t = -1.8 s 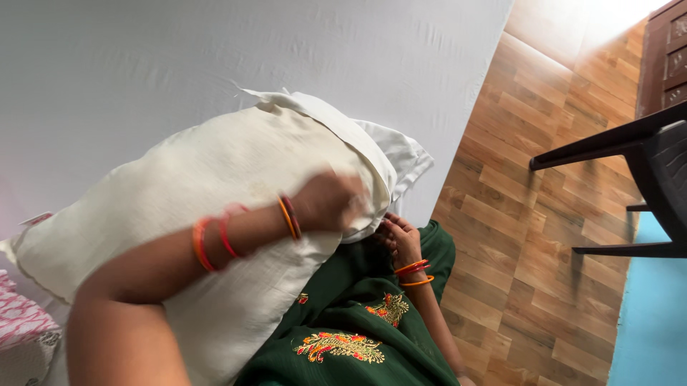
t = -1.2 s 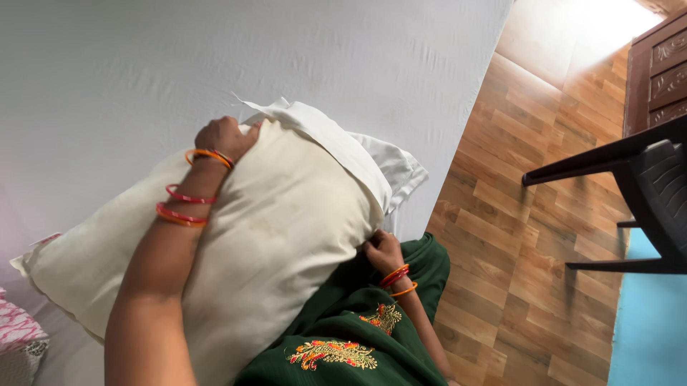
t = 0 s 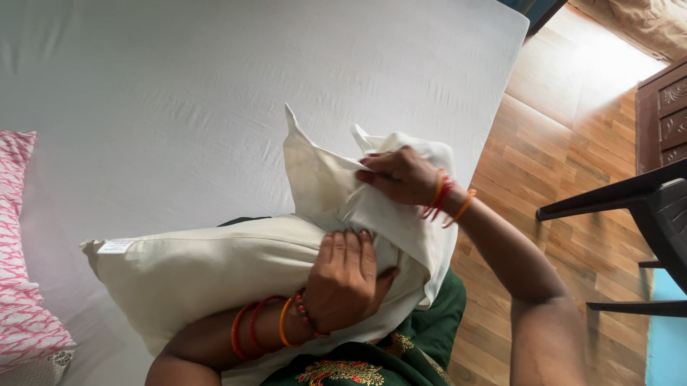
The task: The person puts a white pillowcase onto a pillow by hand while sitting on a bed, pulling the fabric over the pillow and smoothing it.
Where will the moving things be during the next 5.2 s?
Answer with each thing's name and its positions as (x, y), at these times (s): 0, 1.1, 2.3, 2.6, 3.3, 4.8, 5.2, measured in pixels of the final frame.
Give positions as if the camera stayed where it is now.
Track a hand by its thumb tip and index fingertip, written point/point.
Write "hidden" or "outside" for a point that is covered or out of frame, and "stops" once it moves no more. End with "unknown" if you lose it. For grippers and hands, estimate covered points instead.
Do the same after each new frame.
cream pillow: (258, 273) (257, 258) (275, 247) (270, 249) (269, 244) (264, 238) (253, 248)
white pillowcase: (392, 204) (361, 163) (377, 185) (384, 176) (374, 169) (392, 160) (374, 175)
left hand: (391, 268)/(362, 233) (265, 139)/(259, 143) (364, 287)/(370, 285) (368, 280)/(363, 282) (377, 265)/(383, 261) (369, 194)/(372, 185) (383, 260)/(382, 260)
right hand: (369, 179)/(375, 185) (430, 219)/(436, 221) (445, 212)/(441, 204) (504, 181)/(483, 178) (409, 208)/(417, 195) (379, 237)/(373, 233) (427, 221)/(419, 221)

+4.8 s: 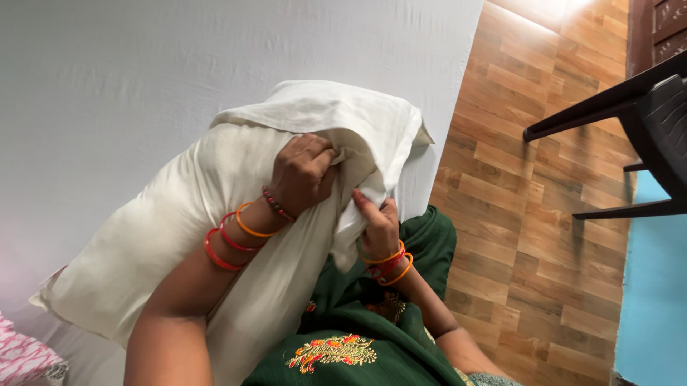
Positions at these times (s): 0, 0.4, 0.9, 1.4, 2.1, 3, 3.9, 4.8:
cream pillow: (220, 231) (217, 236) (223, 254) (213, 254) (213, 283) (234, 246) (223, 235) (226, 221)
white pillowcase: (354, 120) (335, 141) (332, 139) (325, 134) (374, 175) (346, 133) (340, 134) (356, 125)
left hand: (333, 163)/(334, 154) (360, 228)/(359, 228) (272, 111)/(265, 106) (295, 159)/(254, 164) (364, 251)/(321, 209) (267, 157)/(260, 159) (361, 241)/(366, 212) (355, 185)/(358, 180)
right hand: (351, 207)/(344, 203) (398, 185)/(390, 187) (346, 186)/(352, 163) (350, 181)/(362, 151) (349, 158)/(342, 153) (345, 183)/(345, 157) (375, 224)/(364, 226) (353, 226)/(345, 235)

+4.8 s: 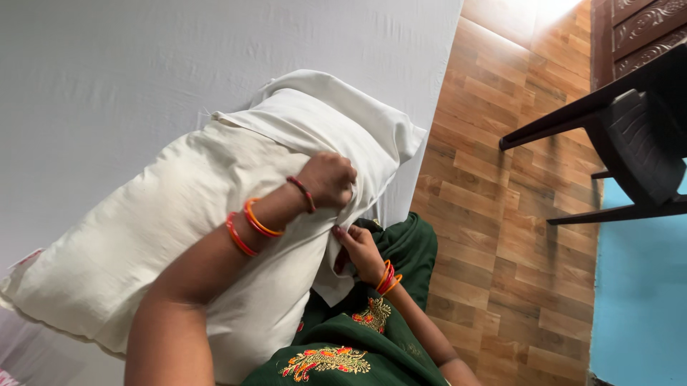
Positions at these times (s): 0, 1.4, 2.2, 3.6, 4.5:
cream pillow: (209, 225) (226, 250) (232, 248) (222, 221) (227, 228)
white pillowcase: (338, 129) (362, 152) (374, 153) (332, 135) (335, 138)
left hand: (339, 187)/(341, 181) (338, 199)/(303, 171) (330, 214)/(324, 203) (385, 249)/(382, 241) (337, 243)/(333, 219)
right hand: (338, 228)/(330, 237) (348, 137)/(363, 73) (297, 170)/(294, 169) (376, 233)/(371, 215) (375, 225)/(354, 216)

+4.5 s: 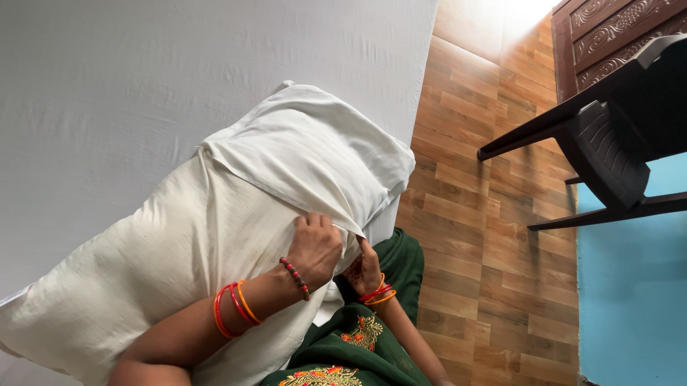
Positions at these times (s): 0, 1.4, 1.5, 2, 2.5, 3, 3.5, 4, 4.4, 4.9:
cream pillow: (209, 247) (206, 245) (205, 244) (207, 237) (242, 223) (254, 228) (254, 229) (283, 232) (277, 242) (284, 239)
white pillowcase: (317, 152) (316, 154) (317, 153) (319, 154) (331, 121) (335, 137) (314, 135) (330, 126) (347, 138) (352, 136)
left hand: (323, 256)/(318, 232) (321, 281)/(322, 235) (320, 279)/(322, 235) (338, 239)/(332, 240) (343, 148)/(340, 146) (246, 120)/(230, 120) (224, 148)/(201, 169) (302, 187)/(274, 162) (338, 239)/(316, 204) (328, 214)/(317, 189)
right hand: (360, 236)/(339, 229) (344, 253)/(335, 247) (354, 246)/(342, 243) (343, 245)/(341, 251) (343, 187)/(344, 196) (356, 232)/(373, 222) (342, 238)/(342, 238) (362, 178)/(384, 142) (304, 166)/(307, 114) (298, 174)/(295, 171)

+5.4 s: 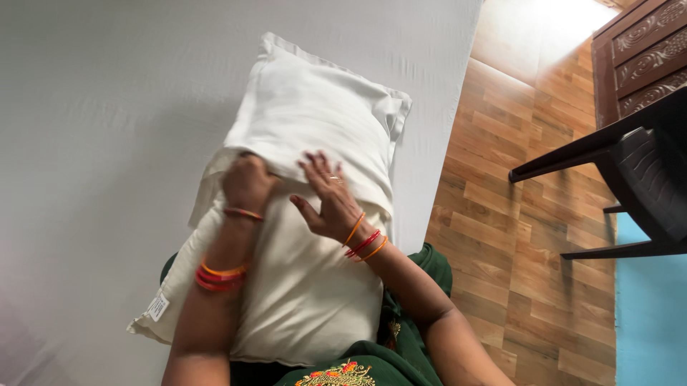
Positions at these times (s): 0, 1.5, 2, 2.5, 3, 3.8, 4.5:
cream pillow: (301, 231) (295, 226) (297, 227) (296, 217) (295, 210) (308, 223) (343, 232)
white pillowcase: (317, 118) (315, 124) (317, 127) (322, 127) (313, 121) (312, 126) (355, 134)
left hand: (273, 174)/(263, 176) (381, 254)/(380, 232) (363, 244)/(364, 224) (360, 189)/(352, 188) (335, 160)/(331, 162) (268, 175)/(247, 188) (383, 256)/(346, 200)
right hand: (292, 198)/(293, 162) (372, 228)/(368, 216) (386, 212)/(379, 226) (382, 212)/(372, 215) (366, 217)/(367, 232) (392, 218)/(402, 192) (351, 171)/(339, 166)

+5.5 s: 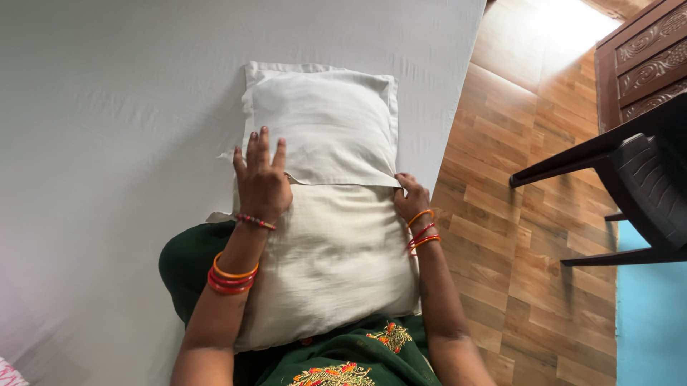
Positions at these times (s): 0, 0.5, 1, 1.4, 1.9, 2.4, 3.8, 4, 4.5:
cream pillow: (327, 220) (326, 219) (323, 230) (320, 221) (329, 213) (326, 216) (324, 222) (328, 226) (332, 234)
white pillowcase: (322, 127) (317, 126) (329, 138) (322, 138) (330, 128) (323, 135) (312, 143) (320, 147) (338, 154)
left hand: (282, 173)/(273, 136) (278, 178)/(277, 177) (271, 208)/(268, 211) (240, 123)/(238, 126) (253, 136)/(254, 135) (241, 144)/(242, 143) (260, 128)/(236, 109) (253, 133)/(232, 122) (256, 155)/(255, 151)
right hand: (397, 188)/(401, 171) (401, 192)/(393, 192) (397, 221)/(392, 227) (396, 211)/(394, 224) (409, 207)/(404, 216) (411, 209)/(410, 222) (385, 167)/(380, 169) (393, 177)/(389, 178) (413, 223)/(412, 228)

